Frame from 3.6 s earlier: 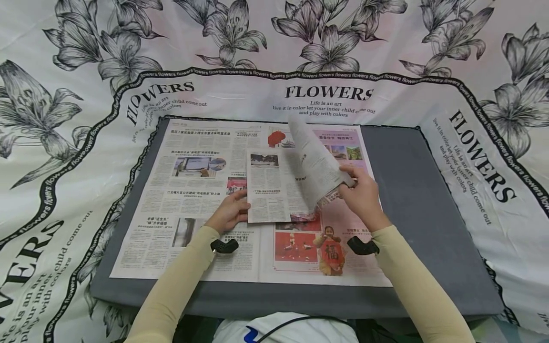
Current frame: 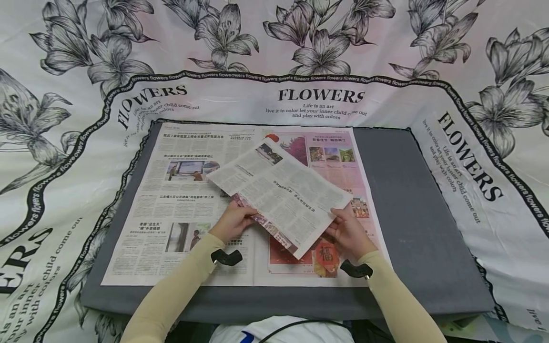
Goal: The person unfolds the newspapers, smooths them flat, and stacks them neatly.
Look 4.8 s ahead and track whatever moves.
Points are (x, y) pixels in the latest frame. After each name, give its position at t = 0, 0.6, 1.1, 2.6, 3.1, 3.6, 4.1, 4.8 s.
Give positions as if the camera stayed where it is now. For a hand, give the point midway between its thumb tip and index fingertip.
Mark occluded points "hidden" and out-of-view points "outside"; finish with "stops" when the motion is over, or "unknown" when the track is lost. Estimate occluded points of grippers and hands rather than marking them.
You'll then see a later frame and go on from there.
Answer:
newspaper with cityscape photos: (280, 193) (275, 204) (273, 194) (274, 187) stops
left hand: (261, 204) (247, 202) (235, 183) (318, 230) (316, 228) (310, 216) (303, 203) (257, 175)
right hand: (331, 206) (334, 210) (322, 222) (321, 211) (321, 212) (322, 211) (320, 216) (320, 217)

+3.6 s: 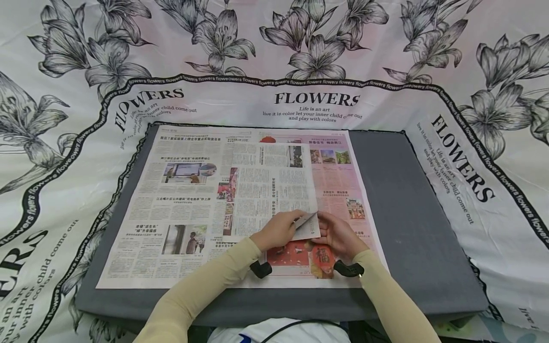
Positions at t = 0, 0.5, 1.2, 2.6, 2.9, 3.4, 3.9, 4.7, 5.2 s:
newspaper with cityscape photos: (270, 189) (269, 191) (268, 191) (258, 187) (260, 188) (262, 189) (263, 186) (267, 185) (269, 181)
left hand: (307, 217) (299, 205) (253, 176) (174, 198) (177, 209) (174, 210) (175, 211) (187, 215) (203, 220)
right hand: (318, 213) (317, 218) (317, 219) (345, 212) (348, 217) (352, 219) (359, 209) (341, 207) (323, 200)

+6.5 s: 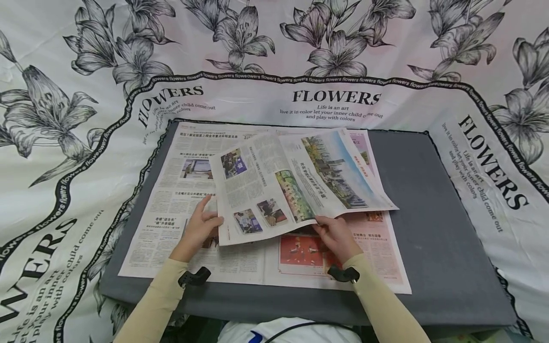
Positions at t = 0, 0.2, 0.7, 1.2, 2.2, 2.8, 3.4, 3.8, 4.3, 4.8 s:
newspaper with cityscape photos: (292, 178) (291, 184) (286, 192) (283, 196) (279, 196) (282, 194) stops
left hand: (221, 205) (208, 201) (202, 193) (221, 179) (223, 211) (229, 214) (234, 210) (235, 214) stops
right hand: (321, 211) (330, 215) (340, 211) (343, 200) (341, 182) (339, 182) (340, 174) (285, 198) (240, 237) (231, 255)

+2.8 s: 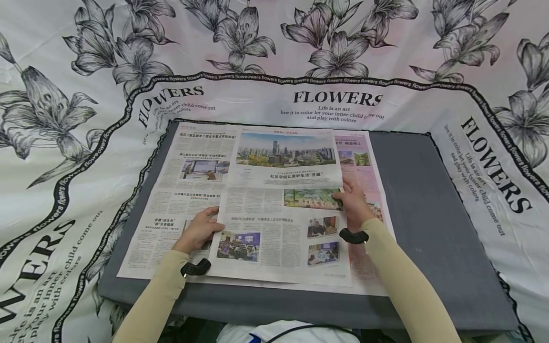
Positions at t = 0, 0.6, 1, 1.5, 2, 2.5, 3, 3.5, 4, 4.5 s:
right hand: (339, 184) (340, 175) (285, 199) (239, 238) (230, 257) (232, 253) (237, 243) (242, 238) (242, 238) (255, 228)

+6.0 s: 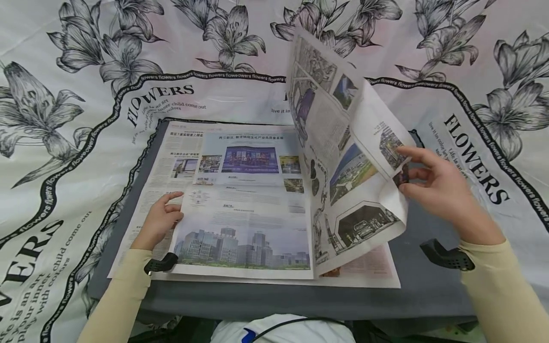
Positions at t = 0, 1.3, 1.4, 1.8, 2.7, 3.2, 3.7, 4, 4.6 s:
newspaper with cityscape photos: (305, 191) (264, 192) (262, 192) stops
left hand: (188, 202) (142, 212) (139, 213) (138, 215) (137, 216) (137, 215) (138, 214) (138, 214) (139, 201)
right hand: (400, 167) (387, 227) (384, 230) (381, 234) (383, 243) (384, 243) (384, 241) (384, 241) (415, 230)

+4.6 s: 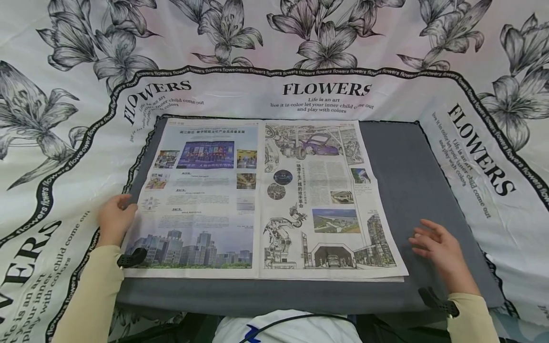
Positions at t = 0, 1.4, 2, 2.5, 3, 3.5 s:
left hand: (139, 199) (267, 183) (262, 185) (219, 182) (184, 181) unknown
right hand: (418, 224) (271, 188) (280, 189) (325, 186) (356, 185) unknown

